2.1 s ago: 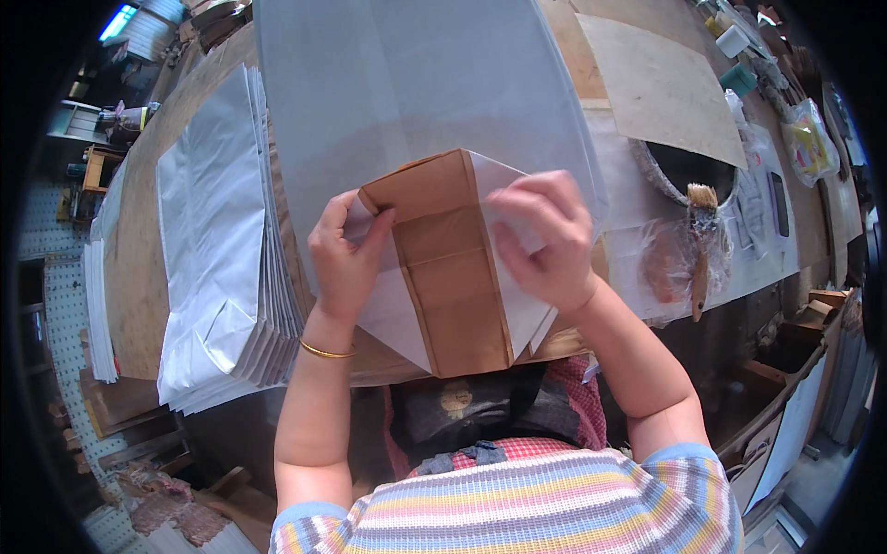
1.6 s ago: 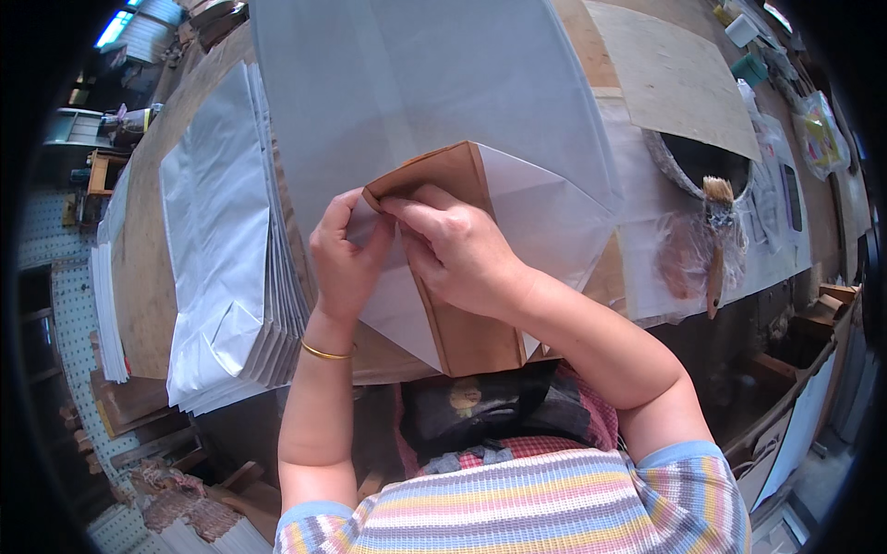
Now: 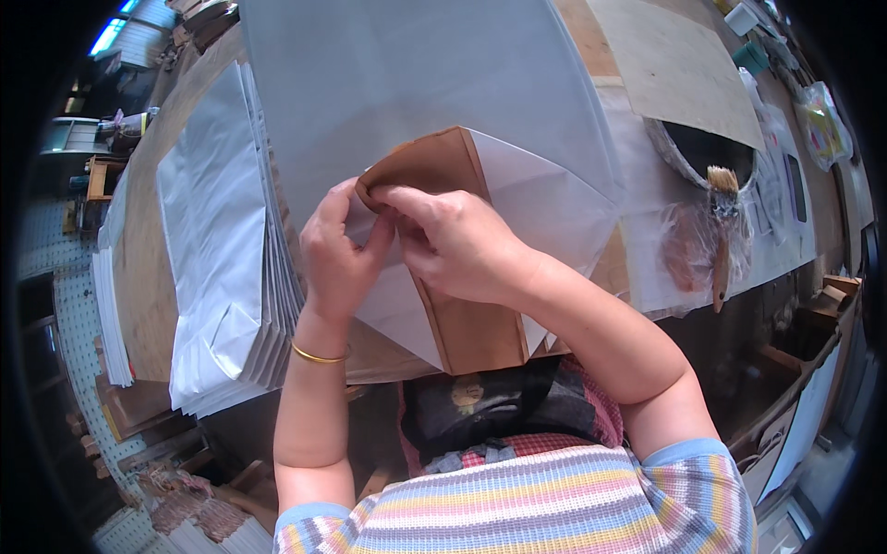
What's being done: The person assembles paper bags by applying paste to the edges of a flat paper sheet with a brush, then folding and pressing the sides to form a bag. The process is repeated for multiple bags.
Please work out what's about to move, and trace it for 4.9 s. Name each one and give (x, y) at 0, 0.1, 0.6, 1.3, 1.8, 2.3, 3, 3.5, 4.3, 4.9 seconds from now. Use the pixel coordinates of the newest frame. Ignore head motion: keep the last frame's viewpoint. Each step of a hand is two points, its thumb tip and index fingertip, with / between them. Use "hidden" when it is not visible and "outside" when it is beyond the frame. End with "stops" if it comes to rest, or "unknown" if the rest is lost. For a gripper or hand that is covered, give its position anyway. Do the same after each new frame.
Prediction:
white paper bag with brown lining: (430, 177) (427, 177) (424, 169) (424, 201) (422, 206) (419, 204) (417, 186) (413, 174) (434, 198) (437, 194)
left hand: (385, 210)/(371, 185) (380, 207)/(368, 185) (332, 200)/(362, 179) (374, 185)/(377, 186) (379, 184)/(381, 183) (380, 187)/(382, 184) (386, 198)/(387, 181) (427, 193)/(430, 190) (418, 175)/(418, 175) (425, 172)/(417, 170)
right hand: (409, 237)/(386, 212) (411, 237)/(385, 206) (369, 216)/(377, 216) (470, 189)/(475, 146) (472, 184)/(474, 144) (480, 181)/(470, 147) (519, 159)/(505, 157) (467, 213)/(448, 195) (515, 288)/(503, 261) (524, 305)/(516, 281)

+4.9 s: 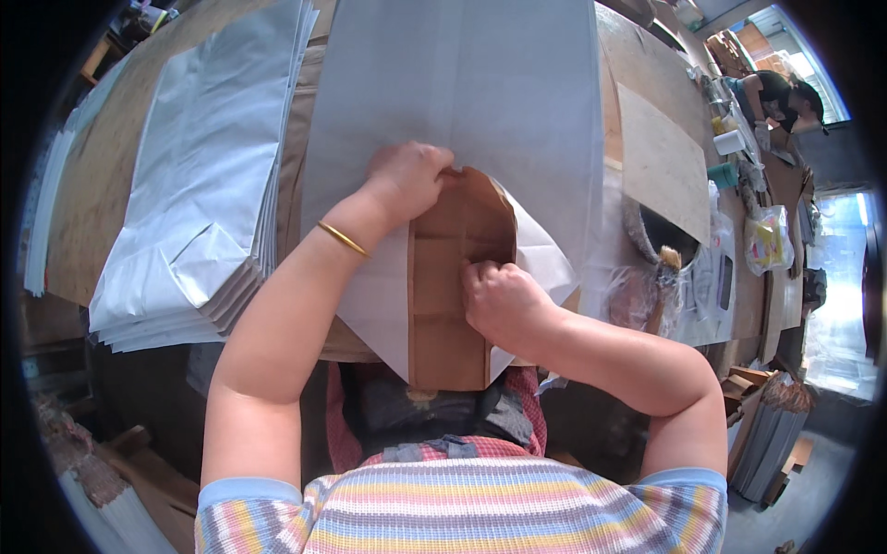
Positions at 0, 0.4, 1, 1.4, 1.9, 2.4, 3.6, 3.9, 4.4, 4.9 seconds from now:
white paper bag with brown lining: (452, 197) (454, 191) (462, 186) (461, 179) (457, 191) (474, 179) (472, 163) (466, 161) (455, 193) (455, 191)
wooden-handled paste brush: (665, 285) (665, 285) (665, 285) (665, 285) (665, 285) (665, 285) (680, 263) (723, 249) (476, 273) (522, 273)
left hand: (450, 175)/(440, 170) (418, 298)/(416, 278) (381, 255)/(384, 251) (383, 280)/(403, 247) (375, 282)/(408, 241) (399, 259)/(390, 244) (378, 301)/(389, 261) (387, 301)/(392, 284) (396, 308)/(388, 285) (400, 242)/(392, 233)
right hand: (494, 315)/(490, 294) (488, 296)/(482, 268) (536, 273)/(534, 225) (518, 282)/(516, 239) (515, 344)/(501, 311) (551, 268)/(547, 256) (683, 268)/(681, 258) (747, 256)/(734, 249) (483, 293)/(472, 266) (503, 263)/(505, 263)

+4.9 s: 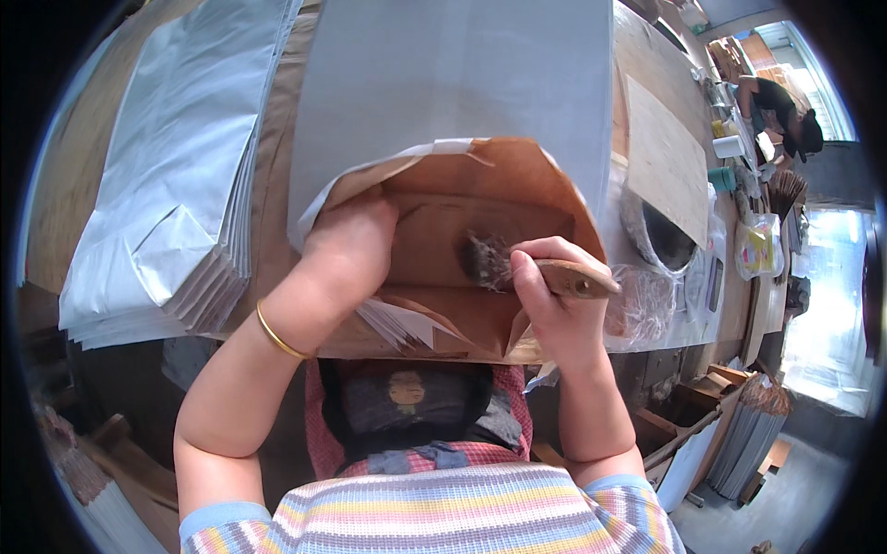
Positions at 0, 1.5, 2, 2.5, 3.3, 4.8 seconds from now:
white paper bag with brown lining: (450, 173) (457, 194) (442, 190) (438, 193) (439, 196) (458, 177)
wooden-handled paste brush: (524, 270) (527, 171) (522, 173) (523, 178) (519, 178) (484, 287)
left hand: (387, 227)/(378, 217) (330, 216)/(342, 154) (383, 194)/(367, 140) (394, 201)/(360, 151) (375, 319)/(376, 310) (407, 242)/(405, 236)
right hand: (504, 258)/(506, 258) (571, 183)/(540, 160) (565, 184)/(536, 161) (565, 188)/(535, 167) (561, 180)/(530, 160) (482, 353)/(483, 340)

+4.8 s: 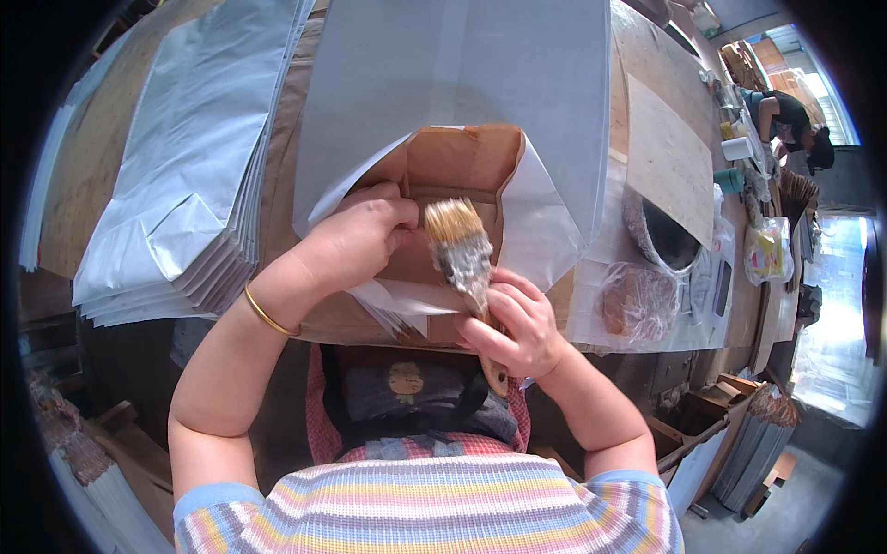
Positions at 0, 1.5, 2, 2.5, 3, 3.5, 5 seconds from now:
white paper bag with brown lining: (450, 173) (453, 177) (445, 180) (457, 148) (464, 170) (456, 173) (461, 120)
wooden-handled paste brush: (468, 274) (585, 162) (505, 163) (491, 180) (512, 319) (408, 280) (456, 147)
left hand: (403, 235)/(402, 230) (398, 204)/(405, 204) (387, 214)/(360, 160) (390, 197)/(383, 140) (408, 226)/(422, 160) (398, 202)/(414, 175) (399, 211)/(394, 178)
right hand: (471, 343)/(471, 329) (623, 212)/(602, 174) (557, 190)/(528, 160) (537, 185)/(508, 170) (512, 346)/(507, 322) (420, 317)/(410, 294) (454, 158)/(453, 141)

